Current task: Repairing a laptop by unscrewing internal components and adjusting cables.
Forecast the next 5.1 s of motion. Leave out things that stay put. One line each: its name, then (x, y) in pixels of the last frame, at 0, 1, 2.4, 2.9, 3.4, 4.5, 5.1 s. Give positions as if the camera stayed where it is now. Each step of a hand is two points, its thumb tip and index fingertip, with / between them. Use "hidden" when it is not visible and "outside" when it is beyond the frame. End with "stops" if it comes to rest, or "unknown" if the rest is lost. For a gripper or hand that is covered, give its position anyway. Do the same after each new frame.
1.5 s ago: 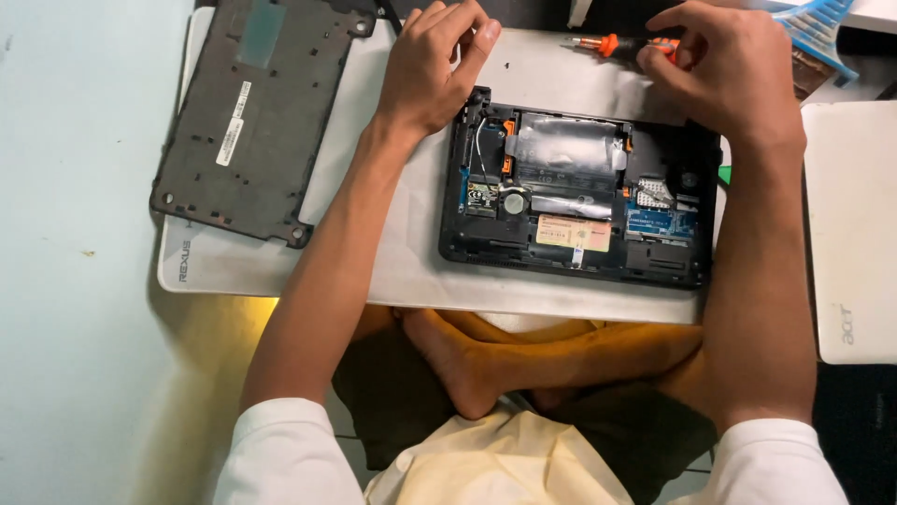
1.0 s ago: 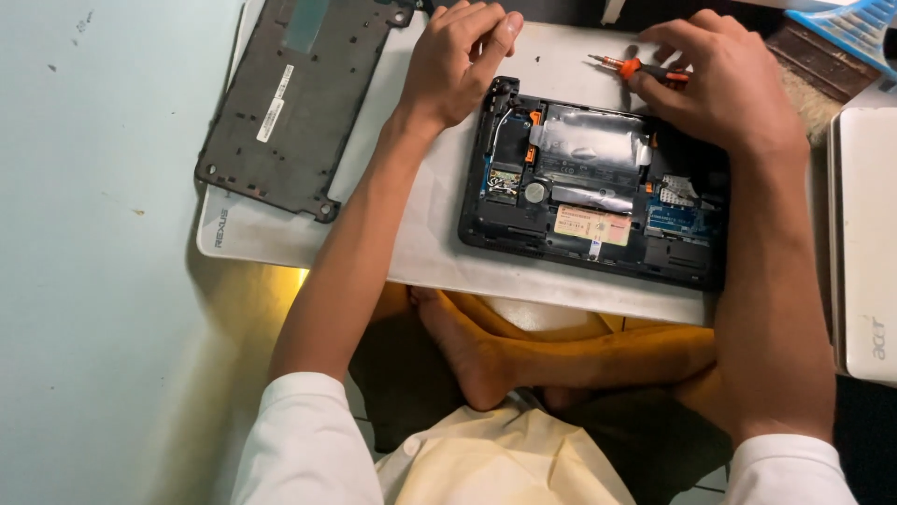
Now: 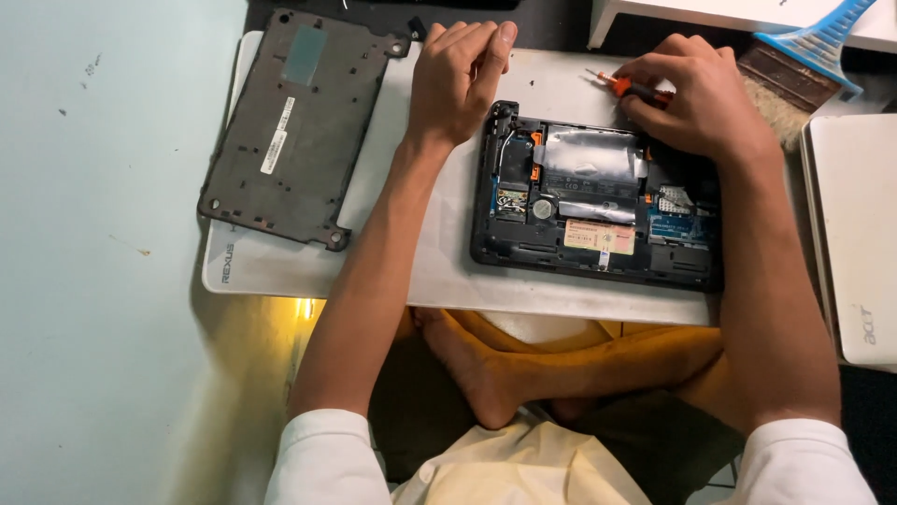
orange and black screwdriver: (646, 94) (677, 122) stops
thin white antenna cable: (502, 153) (502, 153) (516, 131) (519, 115) (537, 112) (500, 159) (501, 175)
left hand: (510, 33)/(497, 77) (515, 30)/(514, 49) (534, 119)/(529, 121) (538, 96)/(530, 104) (559, 97)/(559, 95) (509, 92)/(491, 110) (493, 215)/(494, 197)
right hand: (624, 111)/(621, 78) (541, 178)/(536, 168) (555, 124)/(563, 110) (558, 132)/(561, 103) (549, 128)/(555, 110) (523, 164)/(509, 158) (520, 167)/(512, 160)

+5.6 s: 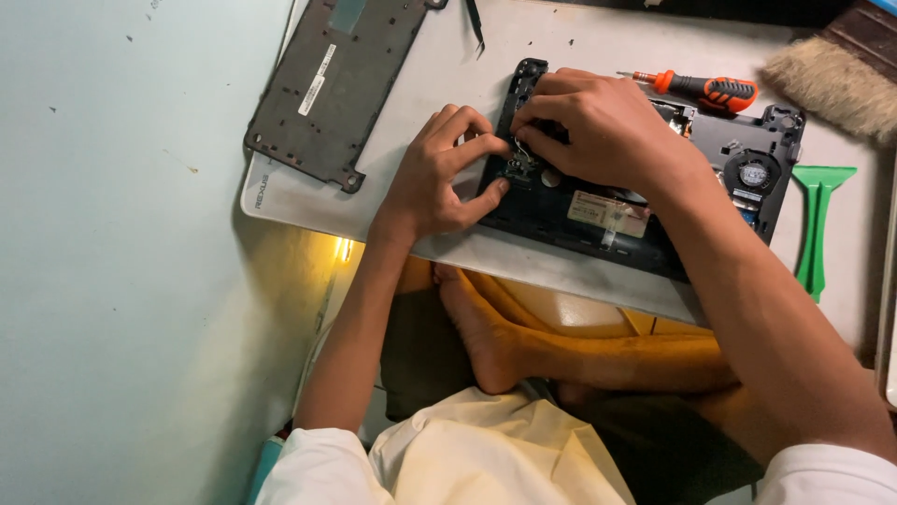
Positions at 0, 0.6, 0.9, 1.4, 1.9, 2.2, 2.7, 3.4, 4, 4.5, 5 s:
right hand: (528, 129)/(525, 122) (530, 131)/(525, 122) (528, 134)/(524, 124) (536, 137)/(526, 123) (534, 133)/(534, 125) (530, 132)/(532, 125) (531, 133)/(534, 126) (533, 134)/(537, 125) (542, 136)/(539, 128) (544, 137)/(539, 122) (556, 152)/(544, 142)

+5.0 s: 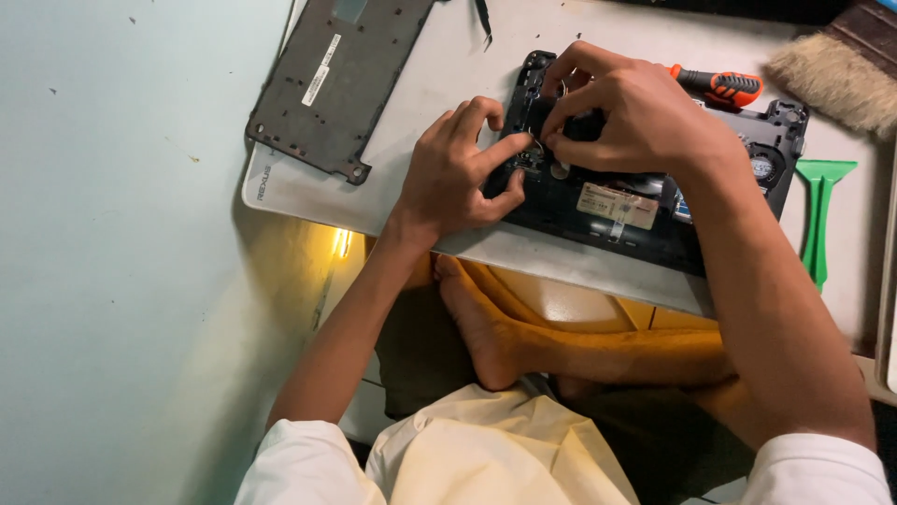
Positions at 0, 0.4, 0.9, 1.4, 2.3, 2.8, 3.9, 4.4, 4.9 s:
thin white antenna cable: (540, 139) (541, 140) (536, 142) (536, 141) (531, 140) (525, 134) (522, 126) (522, 130) (541, 122)
left hand: (517, 170)/(523, 139) (517, 170)/(522, 136) (513, 170)/(520, 142) (513, 171)/(519, 142) (511, 178)/(524, 156) (514, 182)/(532, 156) (513, 188)/(535, 154) (514, 183)/(524, 157) (512, 155)/(523, 143)
right hand: (563, 143)/(551, 134) (563, 146)/(545, 134) (554, 147)/(551, 135) (557, 149)/(543, 140) (564, 150)/(543, 137) (583, 125)/(561, 129) (569, 127)/(558, 126) (570, 150)/(558, 141) (562, 162)/(544, 155)

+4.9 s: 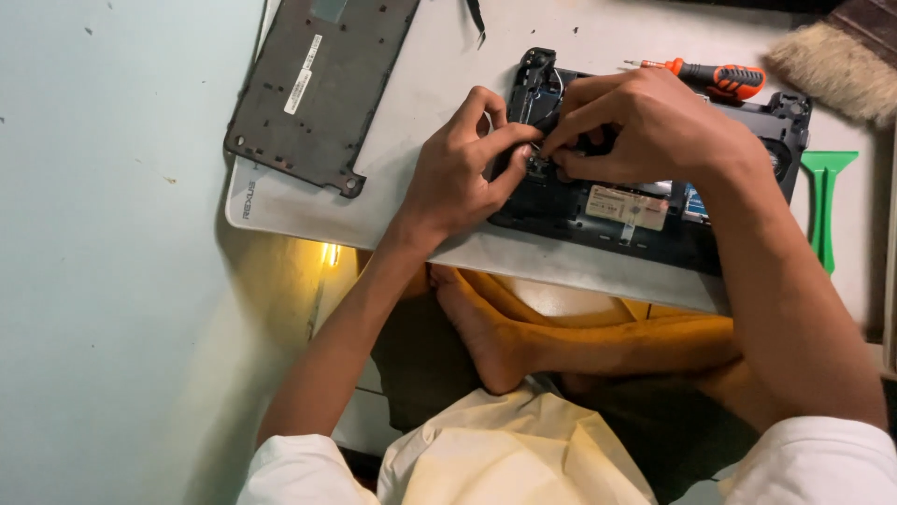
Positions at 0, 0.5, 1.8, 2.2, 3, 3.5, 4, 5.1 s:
thin white antenna cable: (549, 115) (535, 117) (532, 120) (532, 116) (544, 120) (530, 164) (544, 167) (544, 147)
left hand: (519, 152)/(532, 139) (518, 146)/(516, 139) (520, 137)/(516, 134) (520, 137)/(516, 133) (517, 145)/(523, 140) (524, 185)/(525, 161) (539, 185)/(528, 167) (549, 162)/(538, 143)
right hand: (570, 157)/(551, 150) (575, 163)/(553, 151) (557, 156)/(554, 161) (555, 155)/(551, 162) (570, 171)/(552, 166) (648, 116)/(649, 125) (615, 152)/(615, 148) (620, 122)/(629, 119)

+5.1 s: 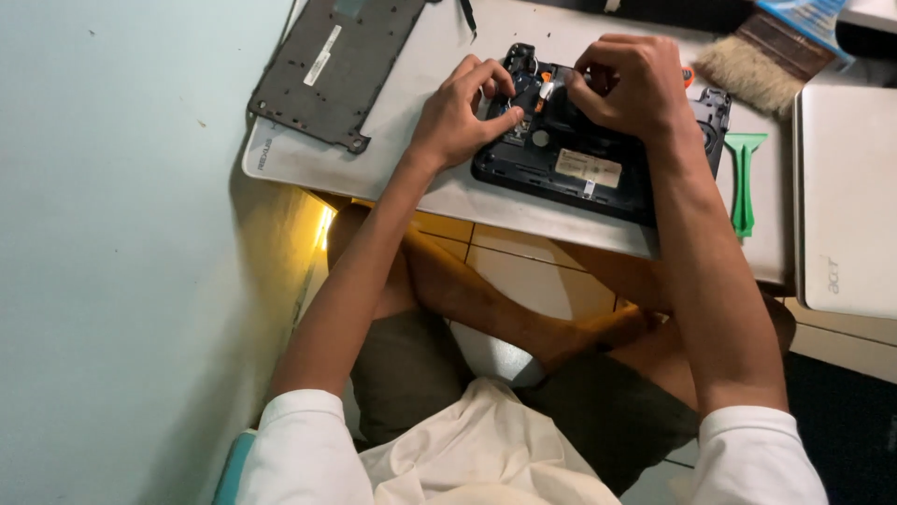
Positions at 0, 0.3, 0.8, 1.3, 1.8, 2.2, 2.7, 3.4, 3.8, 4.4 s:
thin white antenna cable: (512, 101) (507, 97) (509, 98) (506, 91) (504, 91) (502, 91) (503, 88) (505, 111) (498, 111) (491, 116)
left hand: (516, 116)/(507, 96) (514, 113)/(504, 95) (513, 113)/(504, 94) (509, 107)/(501, 88) (506, 113)/(496, 91) (504, 111)/(496, 91) (502, 106)/(496, 91) (496, 118)/(499, 113) (490, 112)/(492, 118) (470, 102)/(472, 114)
right hand: (574, 79)/(581, 77) (581, 82)/(579, 85) (555, 101)/(551, 97) (541, 124)/(523, 101) (536, 129)/(518, 115) (530, 121)/(520, 117) (532, 123)/(520, 104) (579, 90)/(570, 67) (568, 101)/(557, 81) (549, 107)/(537, 90)

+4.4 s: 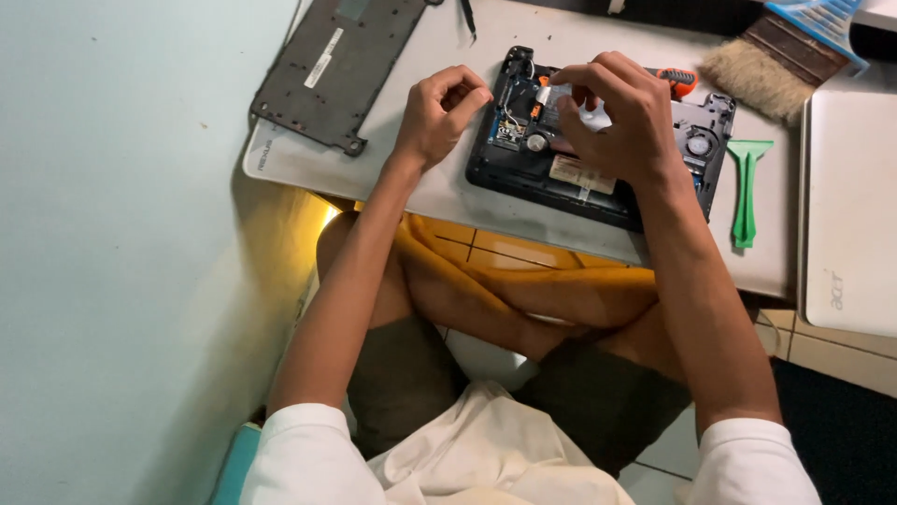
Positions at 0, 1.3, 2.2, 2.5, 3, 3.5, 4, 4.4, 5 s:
thin white antenna cable: (506, 107) (503, 78) (519, 68) (503, 49) (505, 45) (515, 50) (516, 58) (508, 57) (498, 60)
left hand: (485, 92)/(487, 104) (500, 124)/(511, 81) (509, 87)/(508, 78) (499, 34)/(485, 52) (494, 76)/(480, 40) (516, 46)/(496, 50) (496, 35)/(497, 34) stops
right hand: (566, 98)/(554, 80) (599, 53)/(592, 40) (538, 60)/(523, 52) (519, 51)/(511, 38) (528, 49)/(513, 35) (536, 52)/(517, 38) (529, 57)/(511, 55) (534, 84)/(512, 70) (503, 76)/(504, 72)

